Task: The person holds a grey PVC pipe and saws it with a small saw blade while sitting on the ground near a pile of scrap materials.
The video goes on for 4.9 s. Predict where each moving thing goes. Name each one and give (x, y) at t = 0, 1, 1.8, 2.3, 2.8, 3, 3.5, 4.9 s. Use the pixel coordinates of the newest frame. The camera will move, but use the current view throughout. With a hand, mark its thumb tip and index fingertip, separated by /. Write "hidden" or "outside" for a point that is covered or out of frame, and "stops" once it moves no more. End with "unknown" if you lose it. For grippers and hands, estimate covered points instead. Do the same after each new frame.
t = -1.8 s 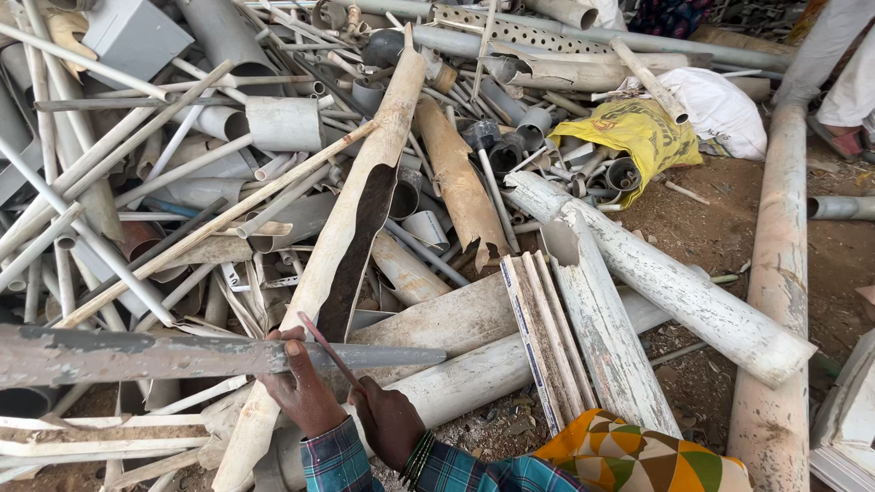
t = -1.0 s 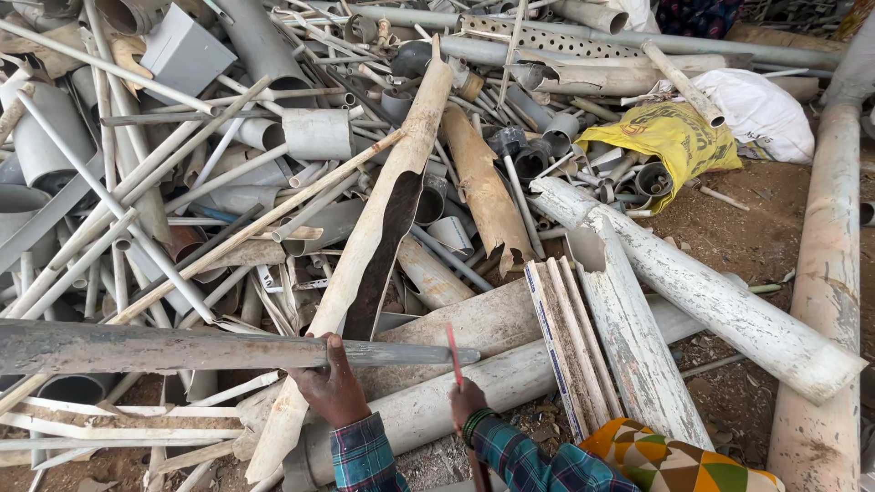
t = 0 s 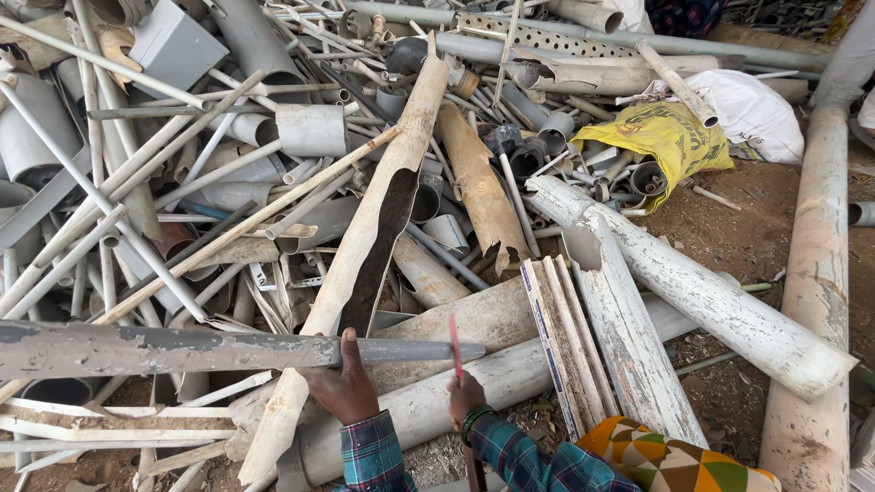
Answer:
grey PVC pipe with peeling paint: (164, 350) (138, 344) (121, 337) (123, 345) (107, 338) (103, 310) (131, 341) (124, 356)
red saw blade: (459, 372) (479, 379) (473, 381) (459, 365) (485, 381) (403, 351) (416, 358) (476, 378)
left hand: (349, 330)/(312, 339) (326, 339)/(292, 339) (339, 341)/(301, 342) (328, 338)/(286, 347) (322, 343)/(295, 340) (342, 338)/(314, 334) (335, 344)/(298, 338) (298, 345)/(287, 333)
right hand: (449, 370)/(446, 382) (479, 383)/(477, 396) (460, 397)/(473, 383) (449, 372)/(459, 352) (475, 385)/(472, 394) (413, 378)/(411, 388) (412, 379)/(409, 394) (461, 389)/(460, 393)

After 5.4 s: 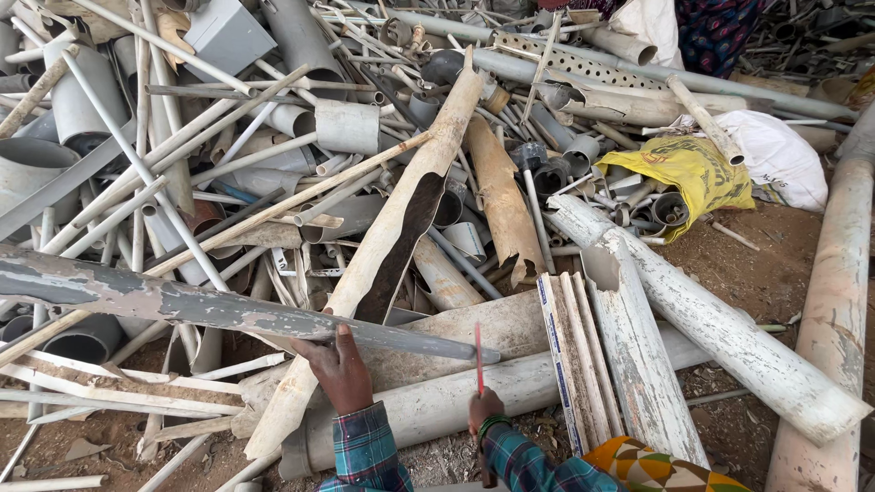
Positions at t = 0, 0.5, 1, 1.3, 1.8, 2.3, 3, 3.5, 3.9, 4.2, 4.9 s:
grey PVC pipe with peeling paint: (178, 302) (179, 308) (182, 317) (187, 323) (185, 325) (189, 321) (186, 332) (185, 330) (191, 326) (198, 336) (230, 343)
red saw blade: (480, 379) (474, 374) (454, 372) (420, 353) (427, 359) (441, 362) (400, 357) (393, 359) (387, 363) (462, 365) (458, 369)
left hand: (339, 321)/(295, 317) (338, 321)/(293, 318) (328, 322)/(272, 331) (361, 321)/(294, 324) (338, 328)/(271, 345) (342, 324)/(278, 334) (324, 322)/(256, 336) (337, 330)/(282, 329) (327, 335)/(292, 328) (314, 327)/(280, 332) (326, 327)/(278, 340)
right hand: (475, 391)/(475, 394) (467, 382)/(464, 394) (447, 383)/(444, 388) (418, 376)/(412, 387) (425, 377)/(419, 390) (435, 377)/(428, 393) (406, 375)/(405, 402) (394, 376)/(397, 403) (393, 384)/(391, 403) (458, 372)/(460, 382) (454, 379)/(450, 382)

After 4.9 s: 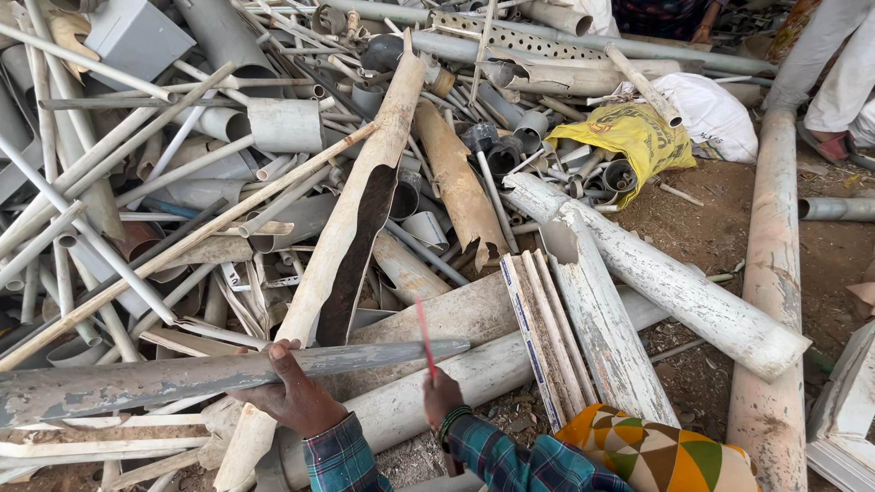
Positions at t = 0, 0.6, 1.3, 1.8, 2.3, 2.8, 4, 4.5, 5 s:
grey PVC pipe with peeling paint: (164, 379) (165, 372) (155, 353) (133, 366) (108, 348) (103, 345) (90, 364) (87, 335) (96, 334)
red saw blade: (429, 359) (401, 349) (399, 355) (378, 358) (365, 355) (394, 350) (366, 355) (383, 358) (404, 362)
left hand: (273, 346)/(224, 365) (284, 343)/(228, 365) (308, 329)/(240, 350) (313, 327)/(253, 343) (323, 328)/(264, 330) (317, 326)/(252, 335) (303, 330)/(269, 343) (301, 332)/(256, 339) (301, 330)/(257, 339)
right hand: (426, 371)/(423, 374) (400, 371)/(398, 371) (401, 371)/(403, 371) (383, 382)/(380, 380) (374, 378)/(370, 384) (391, 376)/(384, 384) (372, 385)/(370, 390) (385, 384)/(380, 391) (400, 382)/(392, 388)

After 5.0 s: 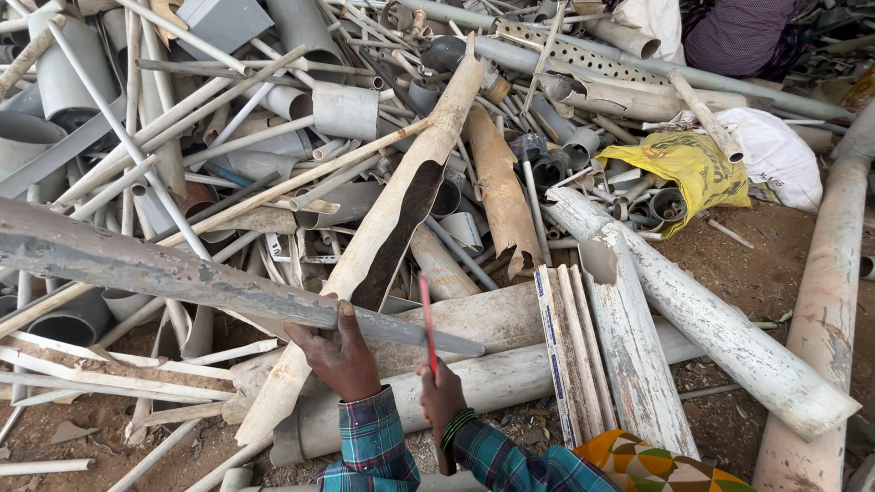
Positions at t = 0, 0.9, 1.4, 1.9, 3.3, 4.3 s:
grey PVC pipe with peeling paint: (171, 276) (180, 316) (180, 347) (178, 324) (183, 309) (182, 304)
red saw blade: (432, 353) (481, 368) (475, 361) (471, 356) (397, 347) (391, 353)
left hand: (347, 303)/(305, 305) (334, 313)/(283, 313) (296, 317)/(287, 321) (316, 315)/(279, 313) (334, 309)/(291, 308) (347, 308)/(314, 309)
right hand: (425, 371)/(417, 376) (467, 374)/(467, 384) (468, 361)/(464, 381) (466, 358)/(463, 372) (403, 366)/(404, 391) (397, 376)/(396, 389)

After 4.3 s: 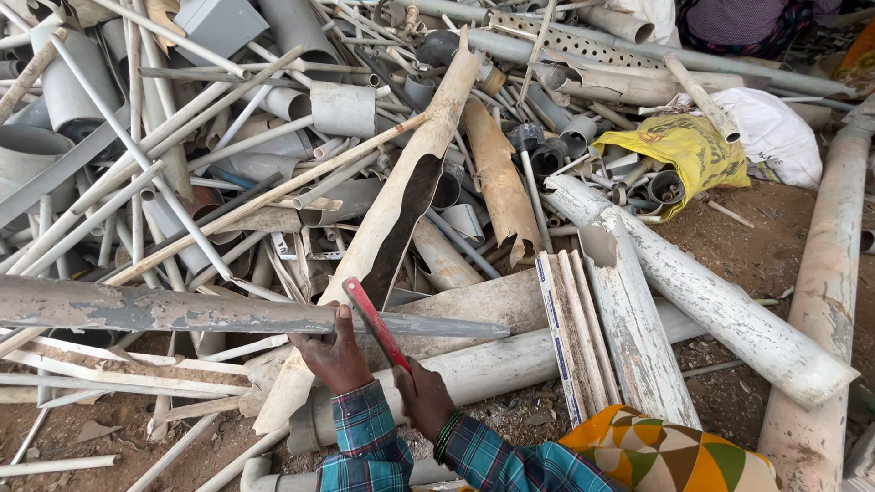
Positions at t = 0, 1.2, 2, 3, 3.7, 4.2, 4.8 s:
grey PVC pipe with peeling paint: (185, 312) (189, 307) (166, 325) (176, 320) (197, 438) (166, 444) (335, 356)
red saw blade: (391, 348) (455, 339) (431, 348) (475, 363) (397, 379) (366, 434) (482, 331)
left hand: (345, 306)/(313, 310) (335, 309)/(290, 310) (311, 316)/(275, 318) (308, 318)/(269, 320) (151, 435)/(118, 462) (179, 426)/(136, 469) (405, 348)/(399, 337)
right hand: (398, 370)/(398, 384) (451, 345)/(450, 363) (430, 358)/(427, 376) (472, 367)/(469, 376) (382, 382)/(383, 384) (366, 371)/(352, 395) (484, 297)/(472, 300)

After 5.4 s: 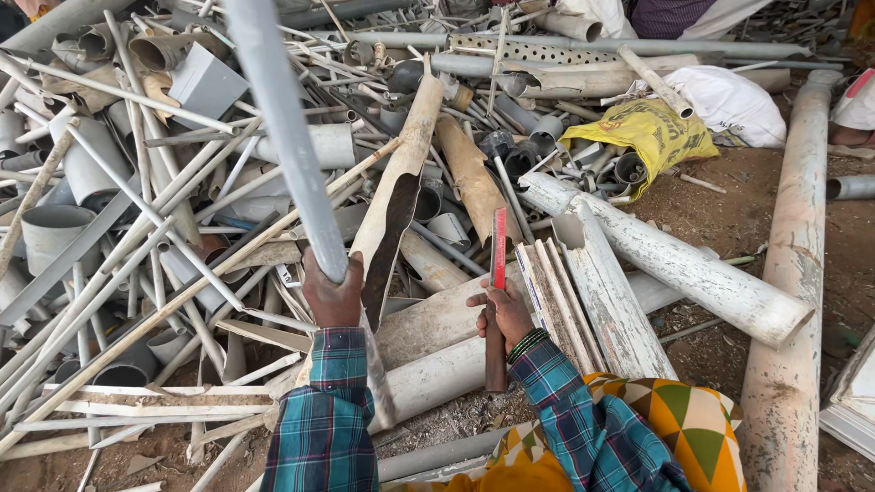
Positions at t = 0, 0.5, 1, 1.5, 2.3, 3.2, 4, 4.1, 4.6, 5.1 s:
grey PVC pipe with peeling paint: (325, 246) (252, 266) (266, 261) (272, 245) (281, 257) (282, 259) (294, 251) stops
red saw blade: (498, 280) (425, 307) (451, 330) (454, 342) (460, 352) (463, 354) (461, 339) (442, 330) (418, 327) (438, 335)
left hand: (356, 255)/(332, 247) (346, 259)/(340, 269) (344, 251)/(341, 266) (363, 258)/(354, 261) (349, 249)/(345, 258) (346, 250)/(337, 257) (363, 259)/(355, 251) (366, 259)/(358, 252) (361, 260)/(354, 250) (352, 251)/(343, 245)
right hand: (489, 283)/(481, 280) (435, 328)/(437, 329) (446, 337)/(452, 341) (453, 355)/(457, 363) (455, 357)/(459, 366) (455, 364)/(457, 370) (460, 350)/(462, 355) (448, 348)/(447, 352) (432, 348)/(432, 348) (443, 352)/(444, 355)

